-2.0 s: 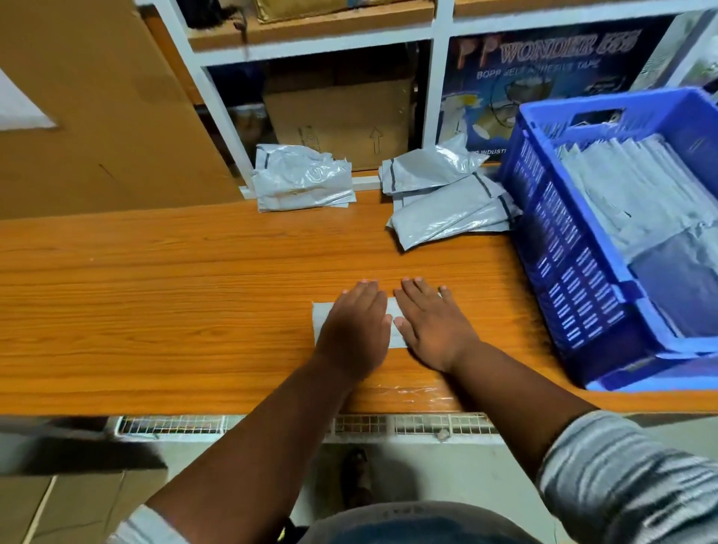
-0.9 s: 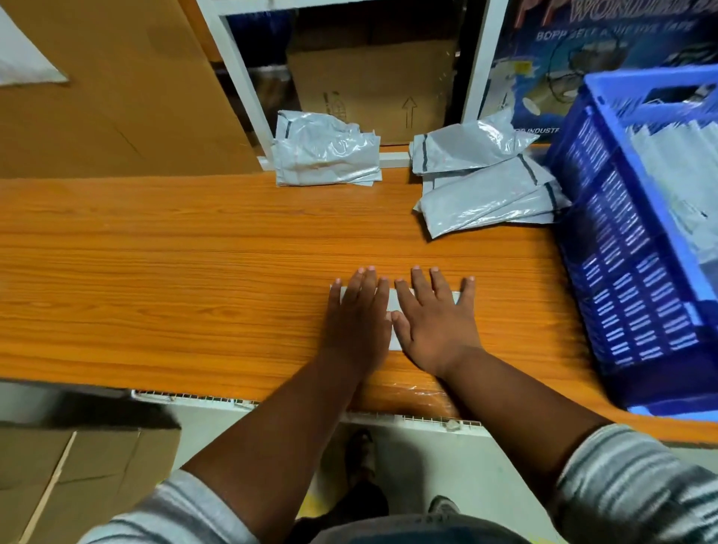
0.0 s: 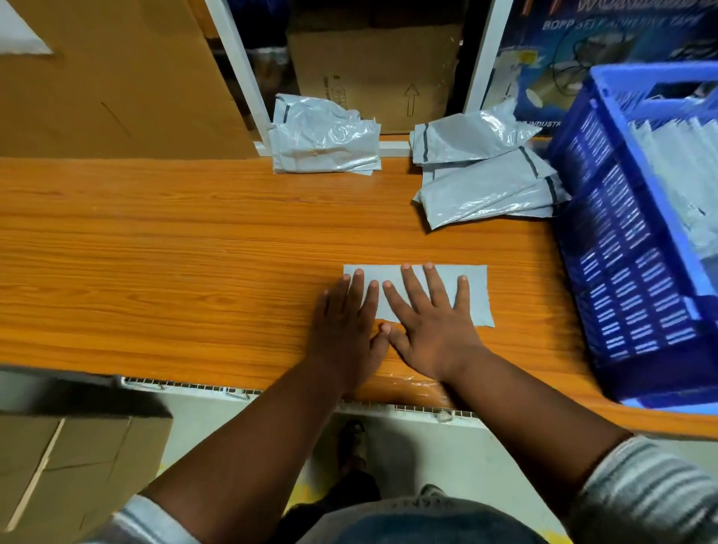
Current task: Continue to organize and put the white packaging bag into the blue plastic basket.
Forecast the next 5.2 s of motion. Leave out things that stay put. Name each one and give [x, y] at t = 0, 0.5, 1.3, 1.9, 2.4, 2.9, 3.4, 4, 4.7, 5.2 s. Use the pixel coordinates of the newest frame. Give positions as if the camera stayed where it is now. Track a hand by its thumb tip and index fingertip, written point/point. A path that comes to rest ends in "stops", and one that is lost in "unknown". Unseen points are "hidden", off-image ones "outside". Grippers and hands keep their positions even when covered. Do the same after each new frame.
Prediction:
white packaging bag: [417, 295] [412, 293] [419, 293] [439, 286] [452, 284] [601, 229] outside outside outside outside
left hand: [384, 329]/[372, 284] [420, 329]/[406, 282] [368, 316]/[350, 273] [391, 319]/[373, 271] [392, 264]/[382, 271] [556, 210]/[522, 229] outside outside outside/[716, 241] outside
right hand: [386, 323]/[391, 281] [426, 317]/[422, 277] [461, 299]/[473, 265] [475, 294]/[489, 259] [435, 281]/[467, 265] [635, 166]/[645, 217] outside outside outside/[690, 282] outside

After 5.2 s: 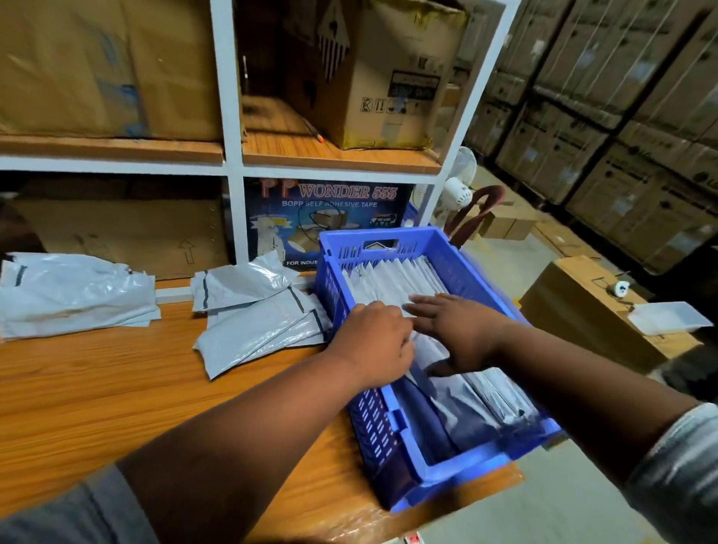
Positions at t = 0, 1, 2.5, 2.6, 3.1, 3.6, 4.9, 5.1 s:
white packaging bag with a stain: [76, 301] [87, 301] [176, 499] [171, 500] [169, 495] [178, 503] [181, 475] [180, 466]
left hand: [412, 338]/[398, 344] [16, 328]/[11, 300] outside outside [183, 506]/[188, 453] [187, 505]/[190, 451] [147, 486]/[153, 438] [133, 498]/[126, 447]
right hand: [428, 373]/[401, 317] [88, 331]/[85, 287] [247, 537]/[250, 503] [244, 521]/[249, 485] [191, 506]/[204, 448] [196, 504]/[207, 448] [158, 477]/[167, 433] [157, 470]/[163, 427]

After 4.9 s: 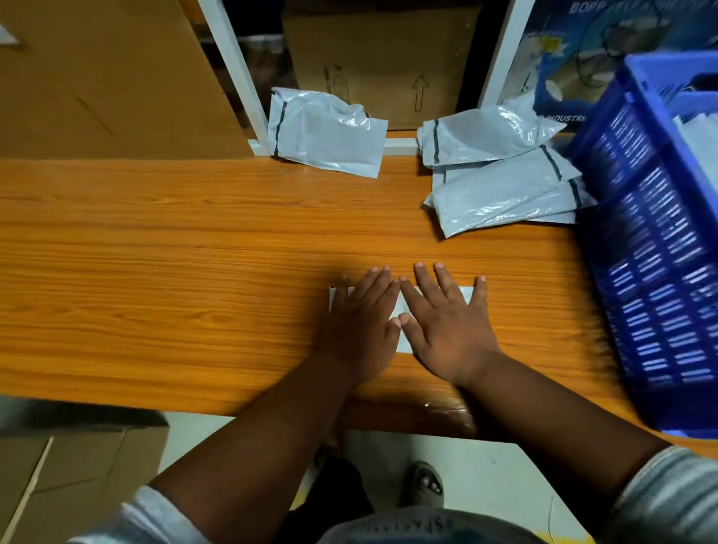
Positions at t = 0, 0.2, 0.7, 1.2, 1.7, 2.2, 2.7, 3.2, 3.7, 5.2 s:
white packaging bag with a stain: [402, 319] [406, 315] [413, 312] [410, 316] [415, 314] [411, 316] [399, 315] [428, 319] outside outside
left hand: [393, 318]/[394, 280] [386, 323]/[380, 280] [385, 356]/[373, 303] [418, 361]/[410, 299] [396, 335]/[395, 295] [369, 337]/[354, 288] [355, 334]/[325, 292] [360, 312]/[333, 280] [641, 254]/[616, 236] outside
right hand: [405, 313]/[406, 278] [406, 308]/[404, 272] [391, 349]/[388, 304] [439, 342]/[424, 299] [405, 333]/[401, 291] [458, 309]/[466, 275] [441, 319]/[451, 277] [421, 307]/[436, 285] outside outside/[697, 314]

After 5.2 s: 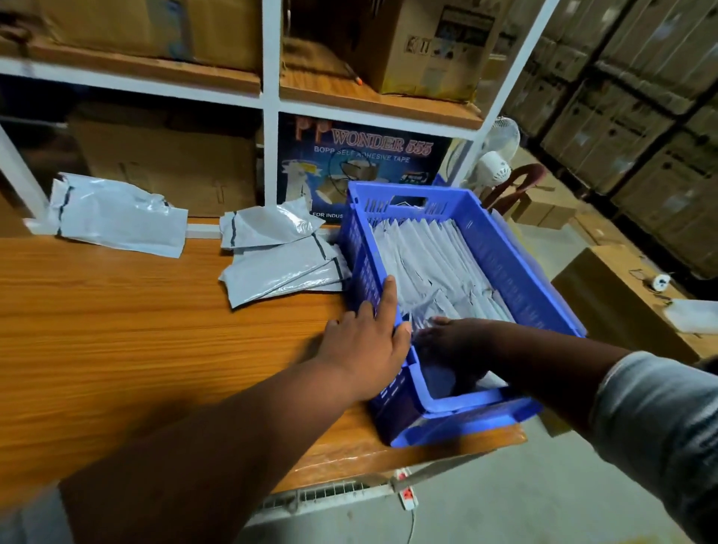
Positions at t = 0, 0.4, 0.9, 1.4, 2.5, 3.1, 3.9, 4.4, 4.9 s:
white packaging bag with a stain: [447, 357] [450, 353] [440, 320] stops
white packaging bag: [121, 216] [121, 216] [121, 216] [121, 216] [99, 254] [174, 401] [183, 408] stops
left hand: [406, 324]/[390, 276] [405, 324]/[390, 276] [370, 302]/[347, 253] [203, 243]/[200, 234] [39, 271]/[24, 259] [75, 442]/[92, 439] [203, 397]/[205, 358] [187, 387]/[195, 354] [163, 415]/[165, 370]
right hand: [456, 385]/[416, 350] [457, 346]/[469, 348] [418, 308]/[401, 280] [238, 283]/[223, 257] [177, 267]/[170, 262] [246, 427]/[245, 415] [213, 390]/[226, 352] [194, 389]/[210, 354] [173, 405]/[190, 364]

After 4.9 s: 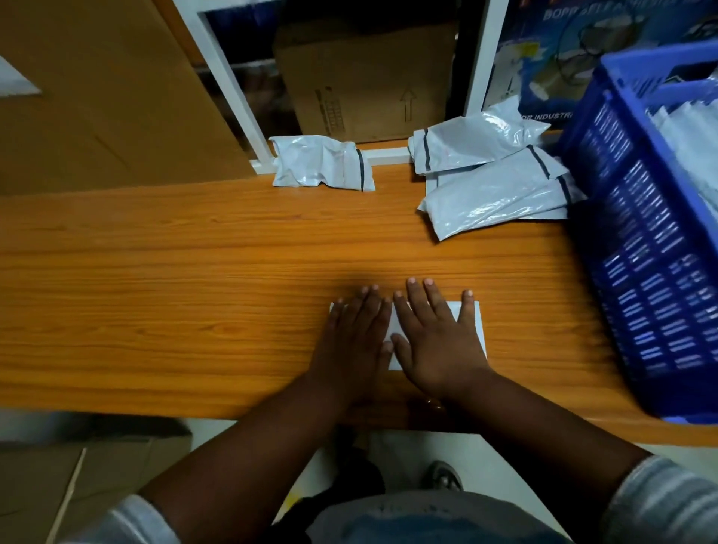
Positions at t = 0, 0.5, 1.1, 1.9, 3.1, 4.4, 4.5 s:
white packaging bag: [406, 334] [396, 320] [413, 317] [407, 319] [396, 320] [701, 215] outside
left hand: [388, 342]/[384, 301] [379, 351]/[363, 302] [393, 353]/[380, 303] [394, 346]/[386, 306] [347, 350]/[324, 313] [599, 278]/[577, 269] [693, 266]/[663, 234]
right hand: [397, 335]/[403, 296] [403, 313]/[405, 274] [401, 341]/[390, 304] [415, 342]/[413, 302] [423, 330]/[424, 286] outside outside

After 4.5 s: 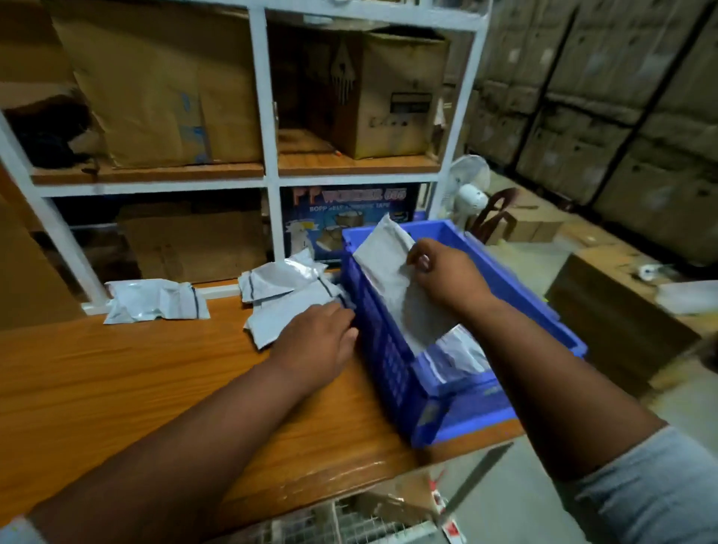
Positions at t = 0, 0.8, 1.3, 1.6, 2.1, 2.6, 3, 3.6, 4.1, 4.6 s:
white packaging bag: [404, 286] [443, 349] [447, 360] [444, 359] hidden hidden hidden hidden hidden hidden
crumpled white packaging bag: [156, 302] [156, 302] [156, 302] [156, 302] [156, 302] [151, 297] [148, 309] [212, 418] [229, 426] [248, 428]
left hand: [359, 328]/[354, 316] [406, 360]/[399, 312] [405, 359]/[399, 311] [403, 359]/[398, 310] [263, 298]/[263, 291] [127, 297]/[102, 306] [116, 311]/[114, 303] [132, 425]/[156, 420] [201, 441]/[194, 408] [197, 447]/[190, 409]
right hand: [422, 273]/[410, 264] [446, 363]/[434, 336] [483, 346]/[467, 334] [441, 367]/[430, 335] [280, 294]/[276, 289] [165, 293]/[196, 284] [168, 317]/[183, 311] [265, 423]/[268, 419] [272, 410]/[272, 402] [204, 439]/[206, 401]

